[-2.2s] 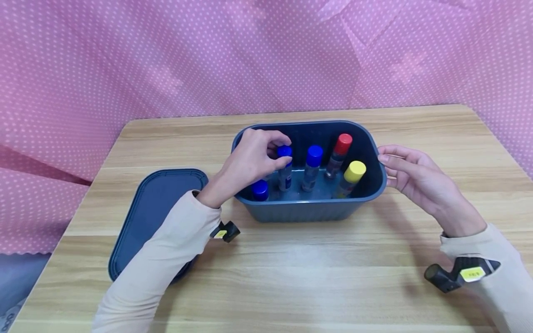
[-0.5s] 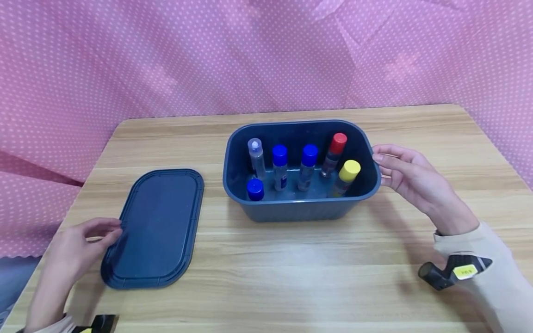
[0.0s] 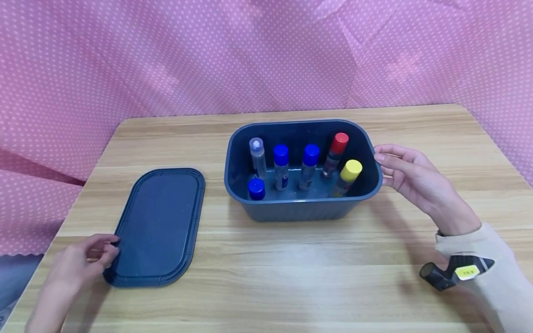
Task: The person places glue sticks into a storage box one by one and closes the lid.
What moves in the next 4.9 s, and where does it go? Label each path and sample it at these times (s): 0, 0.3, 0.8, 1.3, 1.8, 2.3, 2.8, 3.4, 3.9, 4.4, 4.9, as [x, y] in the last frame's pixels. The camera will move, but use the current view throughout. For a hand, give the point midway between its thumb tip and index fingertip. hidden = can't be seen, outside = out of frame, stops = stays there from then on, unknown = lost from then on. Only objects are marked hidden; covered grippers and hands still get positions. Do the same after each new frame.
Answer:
dark blue storage box lid: [157, 225] [157, 225] [156, 224] [157, 222] [158, 218] [152, 193] [152, 170] [161, 133] [167, 122] [177, 113] [184, 100]
left hand: [113, 244] [102, 256] [101, 261] [102, 261] [104, 251] [103, 236] [106, 223] [127, 194] [130, 188] [135, 182] [143, 176]

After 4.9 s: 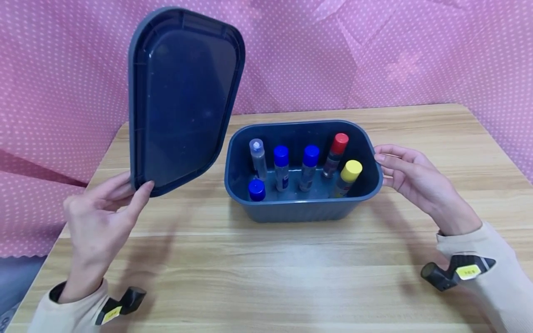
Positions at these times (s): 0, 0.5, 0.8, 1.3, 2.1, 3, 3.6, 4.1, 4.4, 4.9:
dark blue storage box lid: [184, 102] [207, 101] [225, 102] [248, 108] [286, 129] [296, 149] [298, 146] [301, 151] [304, 153] [304, 156]
left hand: [144, 177] [153, 170] [161, 168] [178, 169] [201, 170] [220, 171] [200, 149] [215, 157] [221, 160] [223, 162]

